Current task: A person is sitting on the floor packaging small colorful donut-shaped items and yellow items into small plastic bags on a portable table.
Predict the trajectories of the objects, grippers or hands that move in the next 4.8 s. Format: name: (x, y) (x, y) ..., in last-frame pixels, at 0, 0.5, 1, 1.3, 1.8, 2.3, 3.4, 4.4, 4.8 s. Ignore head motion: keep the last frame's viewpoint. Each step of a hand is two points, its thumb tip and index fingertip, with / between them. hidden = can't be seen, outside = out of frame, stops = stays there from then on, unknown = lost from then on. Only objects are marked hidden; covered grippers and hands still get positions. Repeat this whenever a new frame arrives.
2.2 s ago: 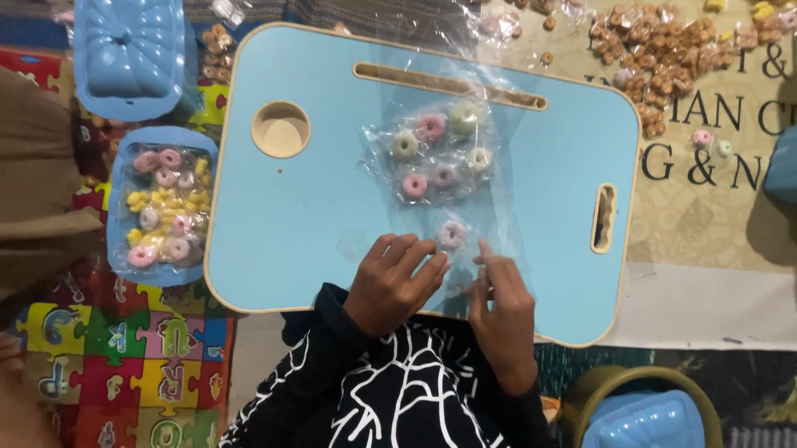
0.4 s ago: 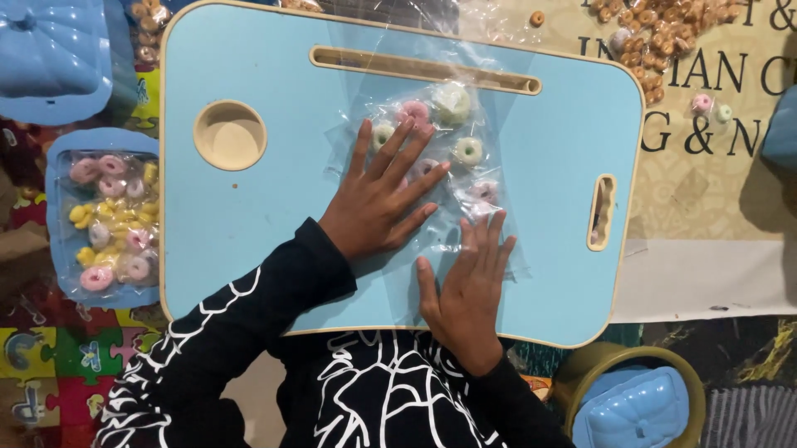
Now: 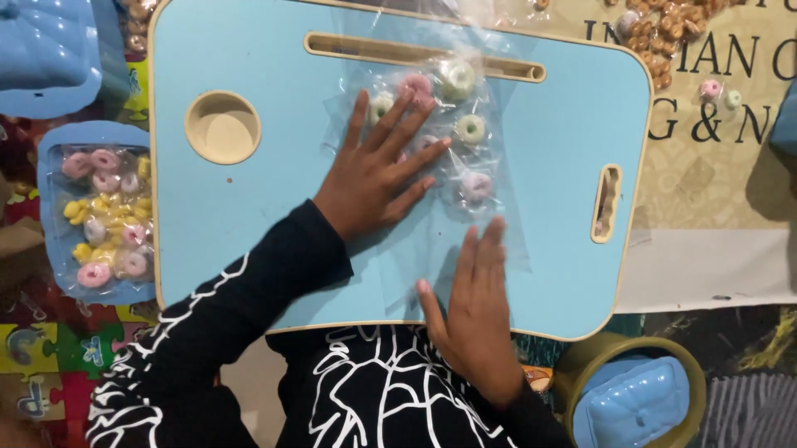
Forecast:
clear plastic bag of pastel donut candies: (438, 168) (436, 171) (453, 143) (466, 134) (465, 127) stops
wrapped lilac donut candy: (474, 187) (474, 187) (480, 169) (489, 159) (492, 156) (497, 161) stops
wrapped pink donut candy: (106, 161) (106, 161) (106, 161) (106, 161) (106, 161) (106, 161) (11, 113) (576, 98) (590, 90)
wrapped thick pink donut candy: (77, 164) (77, 164) (77, 164) (77, 164) (77, 164) (68, 148) (86, 155) (327, 169) (300, 139)
left hand: (431, 177)/(449, 138) (354, 97)/(357, 49) (364, 108)/(358, 37) (379, 154)/(368, 55) (376, 125)/(332, 12) (99, 172)/(57, 135) (89, 139)/(22, 96) (342, 127)/(333, 78) (418, 208)/(436, 176)
right hand: (419, 288)/(468, 231) (501, 127)/(517, 91) (504, 110)/(500, 72) (518, 100)/(524, 54) (528, 98)/(554, 38) (542, 103)/(561, 47) (538, 111)/(567, 57) (554, 125)/(585, 84) (572, 105)/(607, 84)

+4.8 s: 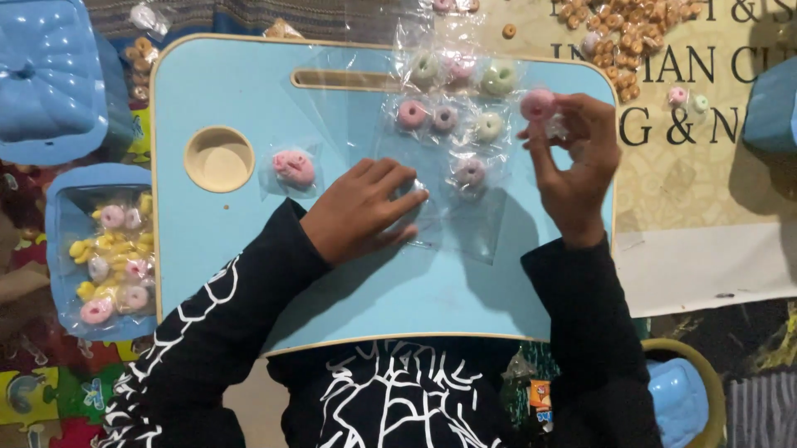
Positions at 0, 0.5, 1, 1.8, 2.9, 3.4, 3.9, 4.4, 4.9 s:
clear plastic bag of pastel donut candies: (451, 149) (458, 149) (453, 156) (465, 164) (460, 162) (456, 171) stops
wrapped lilac donut candy: (470, 173) (470, 173) (470, 173) (490, 182) (494, 185) (486, 198) stops
wrapped pink donut candy: (538, 105) (456, 226) (434, 174) (442, 178) stops
wrapped thick pink donut candy: (294, 168) (294, 168) (294, 168) (294, 168) (294, 168) (294, 168) (396, 242) (431, 258) (439, 272)
left hand: (409, 225)/(421, 193) (432, 213)/(442, 200) (447, 215)/(451, 211) (421, 206)/(425, 152) (423, 201)/(428, 146) (281, 190)/(279, 134) (376, 262)/(387, 229) (422, 273)/(435, 227) (421, 287)/(451, 236)
right hand: (531, 121)/(555, 100) (438, 272)/(451, 234) (411, 255)/(433, 209) (411, 228)/(435, 176) (407, 239)/(425, 186) (436, 385)/(414, 311) (434, 328)/(422, 288) (434, 282)/(452, 270) (435, 288)/(430, 277)

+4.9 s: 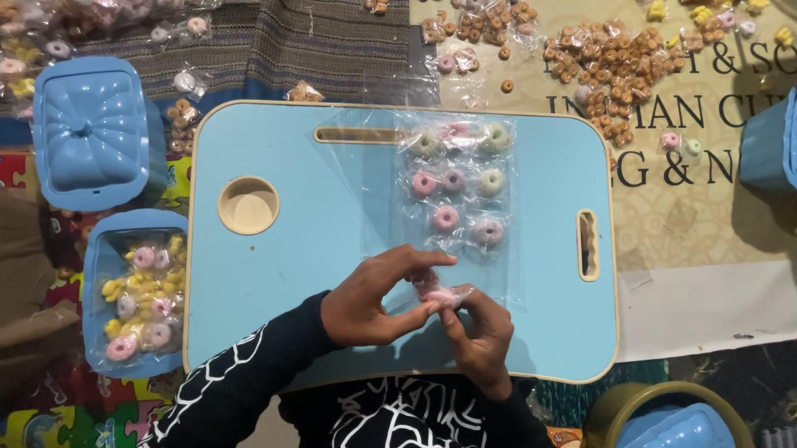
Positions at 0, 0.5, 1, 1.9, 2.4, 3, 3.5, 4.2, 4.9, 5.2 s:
wrapped thick pink donut candy: (442, 296) (443, 301) (443, 299) (490, 311) (445, 277) (411, 212) hidden hidden (413, 223) (418, 225)
left hand: (427, 311)/(452, 262) (427, 317)/(462, 276) (424, 320)/(427, 295) (420, 267)/(429, 254) (430, 268)/(428, 261) (443, 281)/(436, 271) (423, 251)/(426, 218) (415, 256)/(431, 214) (391, 250)/(418, 219) (388, 256)/(413, 239)
right hand: (441, 314)/(436, 303) (445, 318)/(441, 307) (449, 320)/(455, 313) (487, 333)/(503, 311) (454, 302)/(457, 286) (407, 275)/(414, 237) (417, 274)/(418, 233) (417, 301)/(448, 242) (462, 386)/(447, 342) (499, 295)/(509, 264)

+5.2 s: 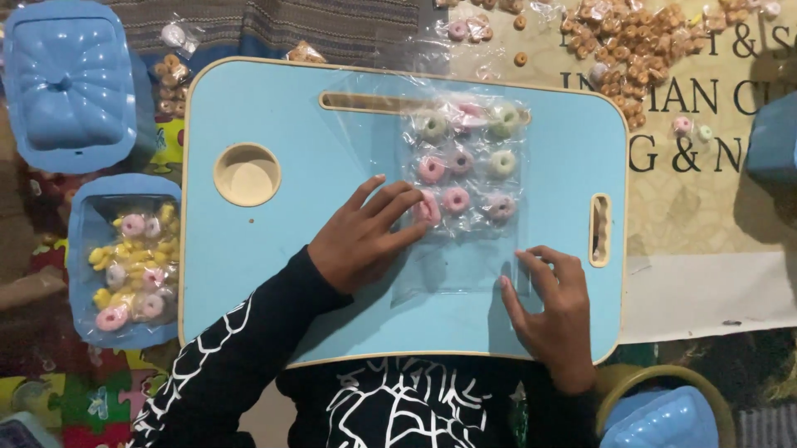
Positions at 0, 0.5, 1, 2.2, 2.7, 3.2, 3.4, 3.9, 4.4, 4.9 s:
clear plastic bag of pastel donut candies: (463, 195) (468, 195) (459, 188) (463, 187) (457, 228) (465, 249) (474, 257) (642, 255) (667, 263) (628, 253)
wrapped lilac donut candy: (499, 207) (503, 206) (487, 215) (496, 232) (501, 263) (507, 278) (521, 282) (691, 310) hidden hidden
wrapped pink donut candy: (456, 199) (459, 199) (457, 199) (464, 212) (464, 251) (468, 268) (477, 277) (633, 285) hidden hidden
wrapped thick pink donut candy: (427, 208) (431, 208) (428, 198) (432, 218) (433, 263) (438, 285) (450, 300) (588, 290) hidden hidden
left hand: (393, 238)/(421, 222) (413, 245)/(418, 239) (419, 235)/(425, 227) (418, 234)/(397, 241) (412, 275)/(395, 301) (416, 303)/(402, 328) (430, 320)/(411, 344) (475, 343)/(472, 326) (471, 326)/(473, 316) (469, 324)/(472, 313)
right hand: (507, 283)/(519, 252) (540, 270)/(530, 258) (502, 258)/(508, 232) (531, 248)/(525, 261) (540, 267)/(533, 291) (498, 311)/(492, 283) (484, 296)/(491, 262) (628, 316)/(636, 292) (665, 281)/(662, 266) (623, 269)/(619, 267)

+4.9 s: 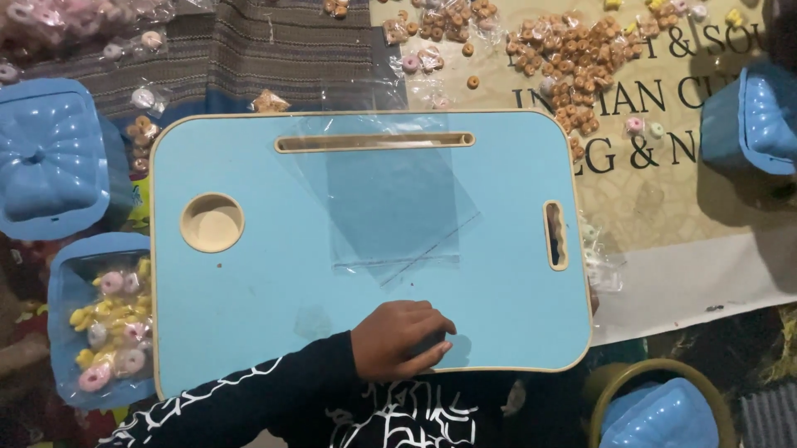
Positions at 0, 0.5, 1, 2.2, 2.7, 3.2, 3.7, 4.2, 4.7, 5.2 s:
empty clear plastic bag: (394, 193) (394, 193) (394, 193) (402, 180) (440, 182) (441, 190) (416, 200) (397, 201) stops
left hand: (444, 343)/(447, 333) (441, 340)/(446, 329) (387, 230)/(366, 195) (325, 184)/(313, 160) (317, 184)/(318, 156) (324, 184)/(319, 159) (324, 183)/(320, 157) (324, 184)/(321, 155) stops
right hand: (598, 274)/(595, 272) (594, 293)/(632, 313) (512, 221)/(543, 176) (450, 195)/(465, 163) (495, 190)/(510, 180) (514, 180)/(527, 161) (467, 202)/(476, 177) (452, 208)/(457, 179) stops

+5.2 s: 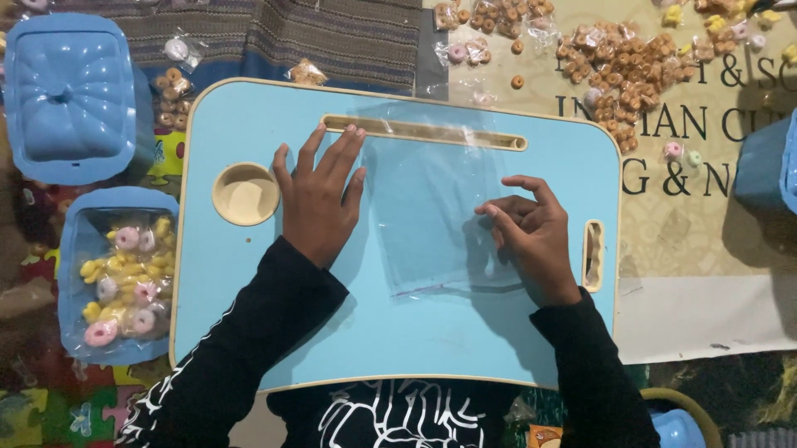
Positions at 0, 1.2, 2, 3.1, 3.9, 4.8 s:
empty clear plastic bag: (443, 199) (445, 199) (439, 196) (426, 203) stops
left hand: (361, 169)/(365, 134) (370, 172)/(366, 137) (370, 171)/(366, 138) (112, 288)/(89, 266) (165, 258)/(130, 238) (151, 259)/(112, 239)
right hand: (490, 211)/(502, 179) (499, 209)/(514, 175) (495, 211)/(511, 186) (498, 212)/(506, 204) (501, 202)/(506, 199) (495, 212)/(499, 207)

